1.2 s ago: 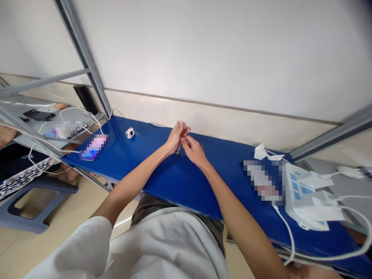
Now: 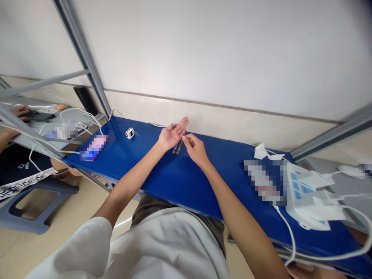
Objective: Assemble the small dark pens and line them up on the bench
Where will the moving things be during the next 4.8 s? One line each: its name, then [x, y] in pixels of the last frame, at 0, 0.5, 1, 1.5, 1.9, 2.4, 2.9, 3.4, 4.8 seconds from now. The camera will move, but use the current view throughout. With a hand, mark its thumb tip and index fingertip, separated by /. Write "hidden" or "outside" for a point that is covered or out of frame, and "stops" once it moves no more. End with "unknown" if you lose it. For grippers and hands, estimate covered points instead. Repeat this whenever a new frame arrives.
small dark pen: [180, 132] [180, 131] [179, 130] [180, 129] [183, 130] [185, 128] [187, 129] stops
left hand: [176, 123]/[175, 123] [177, 122]/[177, 124] [174, 119]/[176, 121] [175, 118]/[179, 118] [181, 118]/[186, 119] [187, 123]/[187, 124] [189, 123]/[191, 124] [190, 125]/[191, 125] [189, 125]/[188, 123]
right hand: [183, 137]/[183, 142] [183, 138]/[182, 142] [183, 137]/[183, 142] [183, 137]/[184, 142] [184, 137]/[185, 140] [185, 136]/[184, 136] [185, 136]/[183, 135] [186, 136]/[190, 138] [188, 134]/[188, 136]

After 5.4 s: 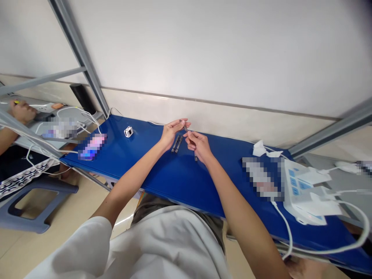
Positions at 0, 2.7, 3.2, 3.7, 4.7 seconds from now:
small dark pen: [187, 129] [208, 147] [208, 153] stops
right hand: [188, 131]/[186, 136] [212, 159]/[204, 145] [218, 159]/[214, 149] [247, 174]/[251, 174] [250, 194]/[252, 196]

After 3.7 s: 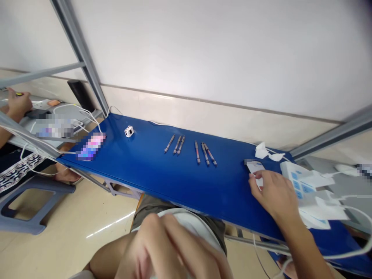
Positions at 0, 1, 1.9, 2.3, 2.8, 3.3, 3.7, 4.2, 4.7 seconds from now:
small dark pen: [170, 143] [172, 141] [197, 124] [200, 132] [195, 138] [199, 143] stops
right hand: [250, 176]/[254, 177] [254, 197]/[256, 200] [255, 195]/[262, 198] [232, 178]/[236, 173] [200, 144]/[197, 149] [202, 148]/[201, 155] [202, 148]/[200, 155] [204, 147]/[200, 153] [202, 149]/[204, 150]

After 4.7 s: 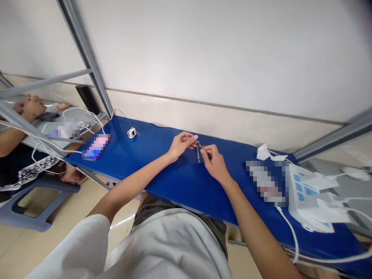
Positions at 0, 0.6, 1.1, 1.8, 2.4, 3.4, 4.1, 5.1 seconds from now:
small dark pen: [200, 144] [200, 145] [193, 137] [199, 142] [192, 137] [199, 143] [201, 145] [204, 146]
left hand: [198, 137]/[194, 139] [199, 137]/[192, 141] [190, 129]/[188, 134] [196, 135]/[194, 136] [189, 129]/[187, 131] [197, 137]/[196, 138] [200, 142]/[202, 141] [203, 145]/[205, 143]

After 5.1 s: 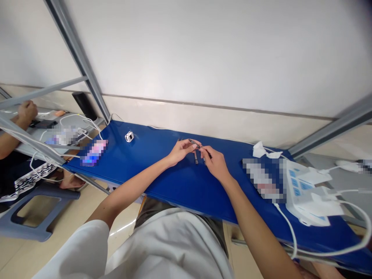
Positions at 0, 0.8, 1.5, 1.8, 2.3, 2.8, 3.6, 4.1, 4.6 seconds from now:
small dark pen: [200, 146] [200, 148] [202, 148] [198, 147] [203, 142] [218, 147] [224, 148] [216, 141] [209, 155]
left hand: [198, 145]/[201, 143] [194, 141]/[194, 142] [194, 142]/[194, 138] [194, 141]/[195, 140] [193, 140]/[194, 139] [180, 130]/[182, 134] [185, 139]/[185, 140] [179, 142]/[182, 141] [178, 143]/[180, 139]
right hand: [201, 150]/[199, 153] [199, 150]/[200, 151] [200, 149]/[200, 150] [200, 149]/[197, 154] [214, 139]/[209, 141] [229, 135]/[225, 143] [237, 135]/[230, 145] [222, 140]/[216, 140] [208, 158]/[206, 154]

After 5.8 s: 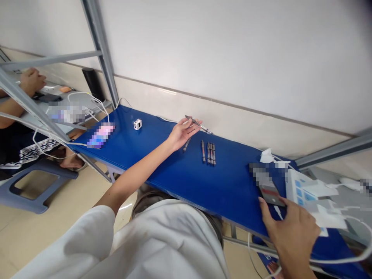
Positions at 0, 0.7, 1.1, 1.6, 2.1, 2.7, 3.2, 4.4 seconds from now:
small dark pen: [198, 125] [202, 129] [198, 133] [207, 143] [196, 135] [203, 137] [203, 137] [206, 141]
left hand: [193, 119]/[196, 118] [195, 122]/[197, 122] [204, 125]/[205, 127] [213, 140]/[212, 144] [199, 124]/[206, 130] [204, 129]/[201, 132] [202, 129]/[200, 128] [207, 133]/[198, 138]
right hand: [261, 199]/[278, 193] [262, 199]/[279, 199] [260, 196]/[272, 193] [209, 158]/[211, 156] [199, 145]/[196, 144] [202, 147]/[201, 145] [204, 147]/[202, 146] [206, 146]/[202, 146]

